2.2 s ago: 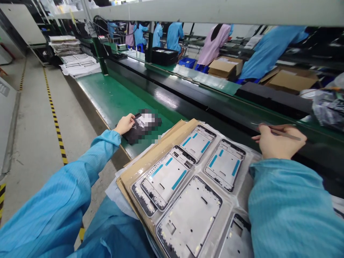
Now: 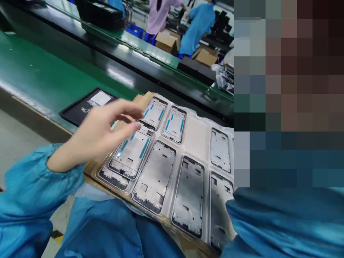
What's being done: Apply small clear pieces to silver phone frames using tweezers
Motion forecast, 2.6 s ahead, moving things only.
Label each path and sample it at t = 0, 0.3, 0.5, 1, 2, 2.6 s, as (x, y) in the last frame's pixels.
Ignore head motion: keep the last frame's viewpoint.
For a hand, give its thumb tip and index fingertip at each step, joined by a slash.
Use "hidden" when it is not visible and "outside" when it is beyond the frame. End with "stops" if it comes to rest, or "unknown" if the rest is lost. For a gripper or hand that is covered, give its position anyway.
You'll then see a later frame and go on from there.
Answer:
metal tweezers: hidden hidden (201, 93) (185, 110) (164, 134) (177, 125)
silver phone frame: (132, 149) (136, 150) (135, 151) (128, 156) (127, 158) (130, 159)
left hand: (142, 128)/(142, 111) (145, 154)/(140, 121) (148, 150)/(147, 117) (140, 146)/(142, 123) (133, 142)/(140, 133) (133, 141)/(135, 135)

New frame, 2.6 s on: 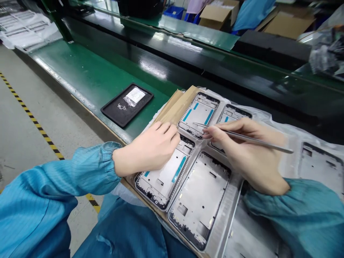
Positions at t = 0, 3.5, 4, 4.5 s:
metal tweezers: (242, 138) hidden hidden outside
silver phone frame: (166, 168) (279, 156) stops
silver phone frame: hidden (150, 140) (142, 129) (153, 168)
left hand: (170, 148)/(172, 141) (155, 149)/(167, 131) (153, 124)/(147, 109) (218, 174)/(205, 153)

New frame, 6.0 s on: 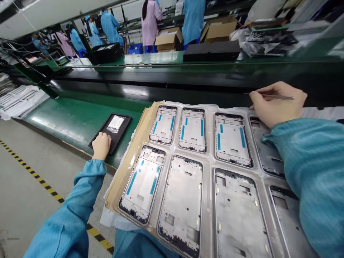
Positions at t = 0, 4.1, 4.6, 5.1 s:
left hand: (109, 136)/(108, 138) (66, 199)/(78, 195) (133, 154)/(137, 144) (144, 156)/(149, 150)

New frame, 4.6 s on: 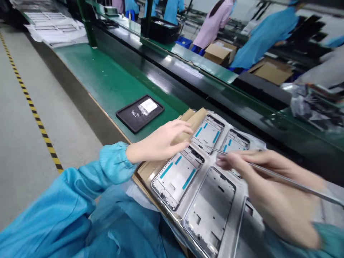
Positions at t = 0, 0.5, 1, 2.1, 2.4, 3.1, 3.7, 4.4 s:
metal tweezers: (263, 170) (228, 165) (232, 166) (227, 166) (226, 167) (226, 166) (228, 164) (319, 157)
left hand: (189, 146)/(195, 139) (185, 152)/(190, 148) (184, 155)/(192, 151) (179, 154)/(189, 148) (181, 152)/(190, 148) (180, 152)/(190, 147) (180, 151)/(191, 147) (179, 153)/(185, 149)
right hand: (221, 153)/(226, 162) (204, 152)/(205, 159) (207, 151)/(205, 158) (211, 155)/(208, 162) (211, 157)/(209, 164) (210, 155)/(208, 162) (211, 153)/(208, 160) (272, 139)/(277, 144)

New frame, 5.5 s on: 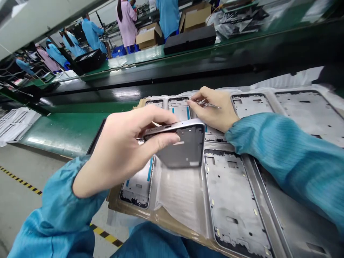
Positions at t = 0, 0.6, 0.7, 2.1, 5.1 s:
silver phone frame: (175, 145) (180, 188) stops
left hand: (178, 137)/(179, 134) (124, 156)/(129, 154) (103, 140)/(106, 140) (101, 141)/(100, 143) (133, 181)/(128, 184)

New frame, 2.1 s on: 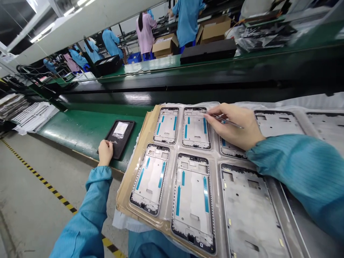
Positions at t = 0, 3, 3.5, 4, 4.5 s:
metal tweezers: (224, 120) hidden hidden (197, 188) (232, 143)
left hand: (111, 141)/(110, 143) (152, 187)/(147, 189) (152, 186)/(150, 189) (152, 186)/(149, 189) (156, 181)/(161, 154)

